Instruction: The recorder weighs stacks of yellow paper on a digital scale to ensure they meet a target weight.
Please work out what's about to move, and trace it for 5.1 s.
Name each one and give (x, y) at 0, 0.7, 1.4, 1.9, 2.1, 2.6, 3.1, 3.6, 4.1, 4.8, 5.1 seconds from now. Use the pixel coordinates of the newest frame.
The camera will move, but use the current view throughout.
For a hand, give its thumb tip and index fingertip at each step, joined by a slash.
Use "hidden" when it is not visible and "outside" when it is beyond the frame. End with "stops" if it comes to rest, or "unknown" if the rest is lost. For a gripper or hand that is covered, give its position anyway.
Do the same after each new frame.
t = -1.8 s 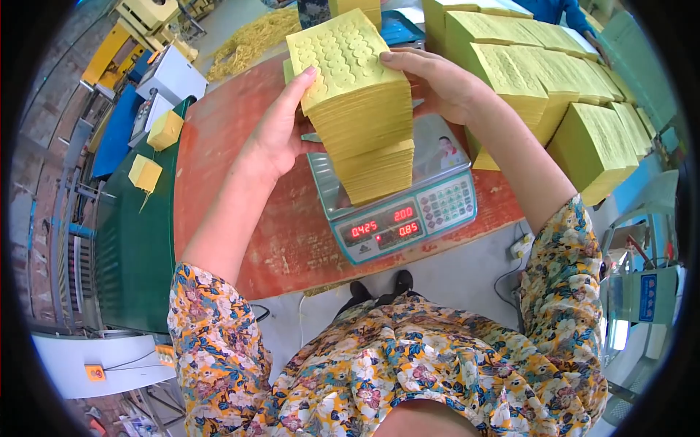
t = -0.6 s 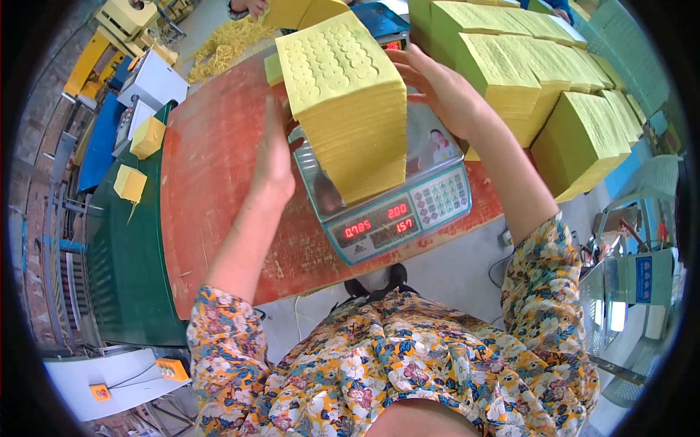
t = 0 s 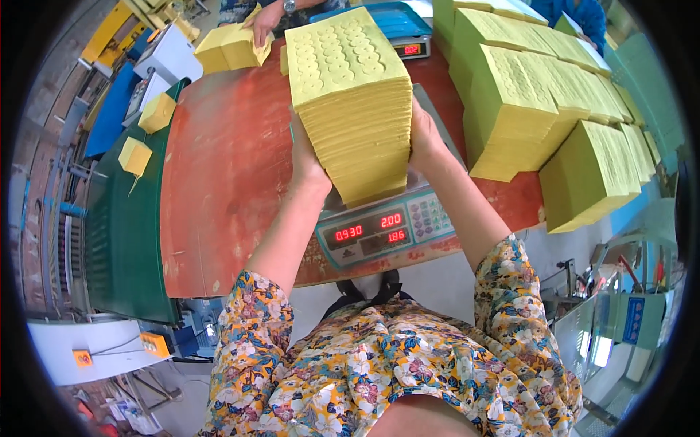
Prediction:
tall stack of yellow paper: (352, 93) (341, 93) (359, 109) stops
thin bunch of yellow paper sheets: hidden hidden hidden hidden hidden (296, 53) (296, 53) (301, 53) (259, 143) (277, 282) (273, 235)
left hand: (295, 108)/(322, 96) (235, 134)/(264, 92) (292, 295)/(306, 289) (340, 272)/(351, 264) (348, 257)/(358, 249) (234, 185)/(242, 180) (298, 69)/(293, 63) (301, 64)/(298, 66) (242, 162)/(246, 157) (256, 302)/(264, 294) (229, 270)/(235, 255)
right hand: (409, 81)/(379, 87) (414, 58)/(383, 41) (427, 297)/(424, 276) (420, 282)/(409, 266) (405, 286)/(389, 272) (262, 254)/(256, 236) (269, 252)/(263, 235) (268, 257)/(262, 238) (269, 230)/(269, 220) (298, 288)/(292, 275) (328, 259)/(320, 244)

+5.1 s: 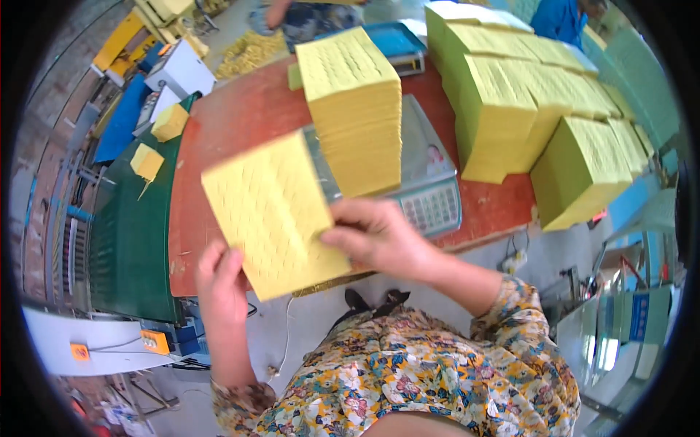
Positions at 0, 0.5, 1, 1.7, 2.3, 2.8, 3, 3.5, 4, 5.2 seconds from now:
thin bunch of yellow paper sheets: (276, 216) (341, 50) (343, 57) (339, 57) hidden hidden hidden hidden hidden hidden
few yellow paper sheets: hidden hidden hidden hidden hidden hidden hidden (299, 70) (299, 70) (281, 94)
left hand: (234, 251)/(240, 239) (301, 54)/(303, 63) (302, 60)/(299, 74) (299, 62)/(293, 83) (217, 166)/(223, 176) (228, 167)/(233, 178) (233, 158)/(239, 169) (265, 138)/(270, 143) (299, 86)/(299, 86) (277, 95)/(276, 93)
right hand: (324, 239)/(318, 227) (372, 44)/(374, 40) (373, 51)/(376, 45) (375, 49)/(376, 43) (430, 90)/(421, 86) (424, 96)/(416, 92) (431, 93)/(421, 90) (297, 305)/(290, 297) (276, 273)/(270, 259) (280, 266)/(272, 253)

